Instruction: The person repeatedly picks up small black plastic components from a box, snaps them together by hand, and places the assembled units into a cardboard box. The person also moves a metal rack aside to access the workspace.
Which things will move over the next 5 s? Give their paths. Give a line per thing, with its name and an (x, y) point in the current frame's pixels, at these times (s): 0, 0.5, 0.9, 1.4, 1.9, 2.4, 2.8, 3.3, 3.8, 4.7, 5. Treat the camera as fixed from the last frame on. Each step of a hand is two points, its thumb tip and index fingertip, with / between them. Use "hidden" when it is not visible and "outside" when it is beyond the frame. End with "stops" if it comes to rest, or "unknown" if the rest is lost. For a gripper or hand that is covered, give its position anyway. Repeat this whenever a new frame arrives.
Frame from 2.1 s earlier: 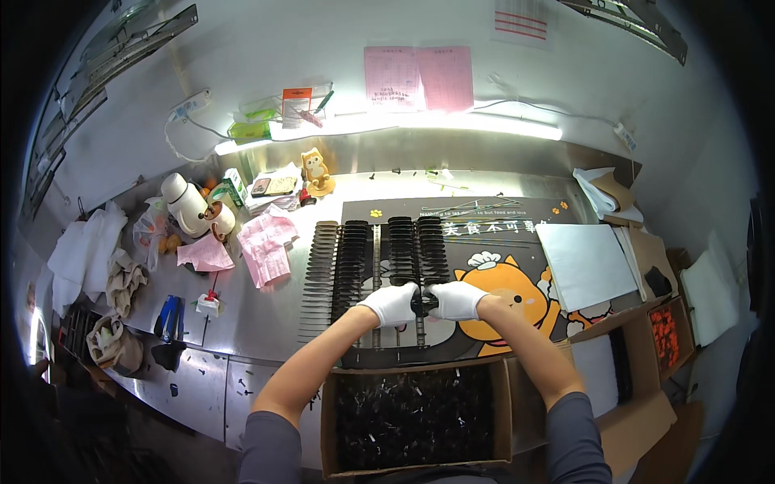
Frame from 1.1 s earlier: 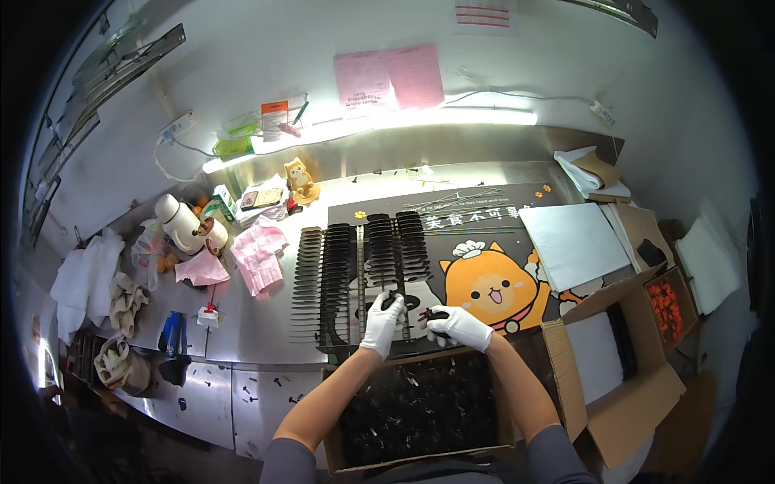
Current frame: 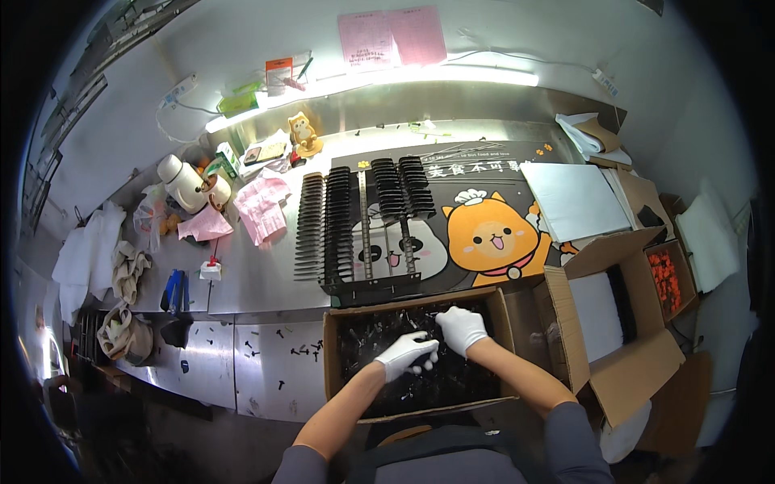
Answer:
stack of black lenses: (430, 246) (434, 219) (436, 199) (418, 210) (410, 228) (427, 230) (436, 267) (463, 310) (490, 354) (636, 300) (634, 302)
left hand: (438, 344)/(435, 350) (411, 347)/(415, 328) (390, 202)/(393, 199) (392, 215)/(389, 216) (401, 232)/(396, 223) (408, 224)/(397, 227) (437, 267)/(433, 263) (425, 354)/(415, 357) (484, 362)/(487, 349) (612, 344)/(602, 340) (597, 286)/(592, 271)
right hand: (444, 325)/(446, 325) (417, 354)/(420, 363) (425, 203)/(426, 202) (414, 222)/(411, 214) (409, 231)/(411, 226) (419, 237)/(416, 236) (431, 283)/(427, 279) (438, 332)/(438, 329) (492, 364)/(496, 347) (636, 305)/(636, 297) (636, 307)/(636, 298)

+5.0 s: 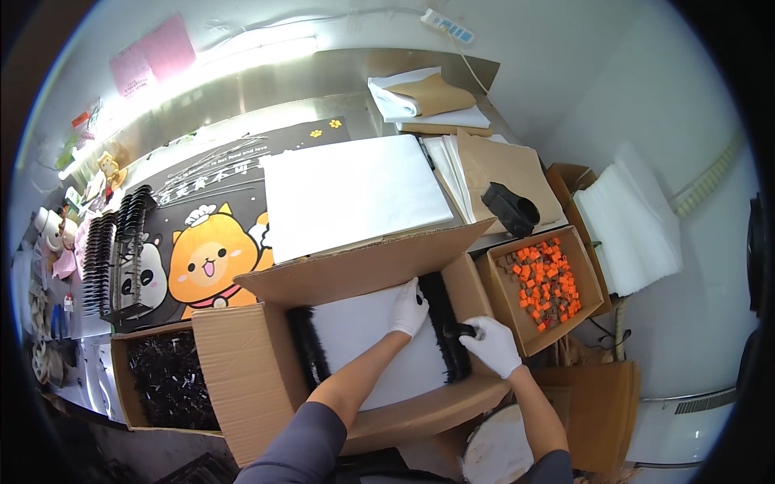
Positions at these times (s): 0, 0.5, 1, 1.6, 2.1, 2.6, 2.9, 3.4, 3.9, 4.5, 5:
stack of black lenses: (460, 330) (434, 283) (442, 279) (435, 285) (438, 288) hidden hidden hidden hidden hidden hidden
small stack of black lenses: hidden hidden hidden hidden hidden hidden (413, 299) (392, 315) (394, 314) (396, 313) (446, 377)
left hand: (421, 297)/(415, 276) (429, 297)/(428, 280) (441, 287)/(437, 282) (433, 288)/(429, 283) (434, 276)/(432, 281) (433, 278)/(425, 284) (427, 294)/(420, 295) (389, 313)/(387, 314) (392, 313)/(390, 314) (400, 313)/(397, 315) (442, 386)/(443, 380)
right hand: (463, 339)/(465, 324) (444, 282)/(442, 273) (451, 282)/(451, 270) (447, 280)/(443, 273) (445, 288)/(443, 286) (460, 334)/(458, 333) (456, 321)/(453, 316) (430, 292)/(430, 278) (439, 290)/(438, 281) (446, 371)/(425, 354) (460, 376)/(460, 372)

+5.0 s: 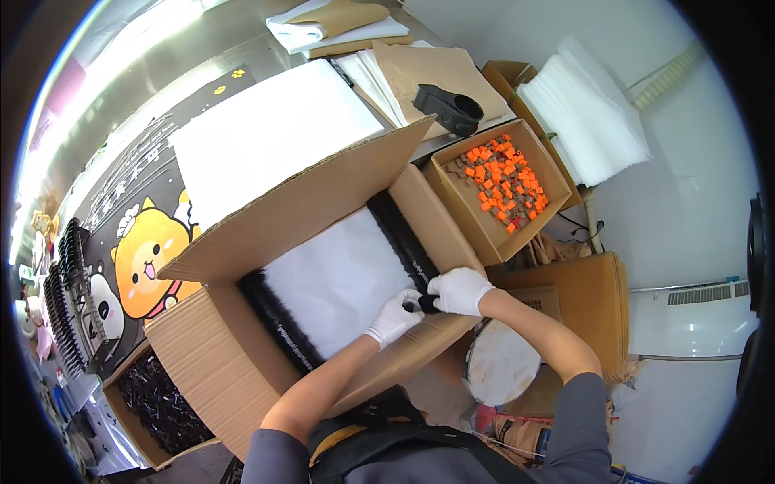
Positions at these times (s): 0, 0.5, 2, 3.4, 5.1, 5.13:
small stack of black lenses: (424, 304) hidden (304, 287) (296, 279) (289, 265) (289, 265)
left hand: (422, 314)/(422, 307) (433, 309)/(430, 305) (298, 276)/(293, 253) (263, 286)/(262, 289) (264, 295)/(248, 289) (267, 297)/(250, 290)
right hand: (438, 299)/(437, 294) (466, 289)/(467, 290) (334, 262)/(334, 257) (301, 278)/(299, 268) (296, 266)/(292, 256) (296, 266)/(292, 257)

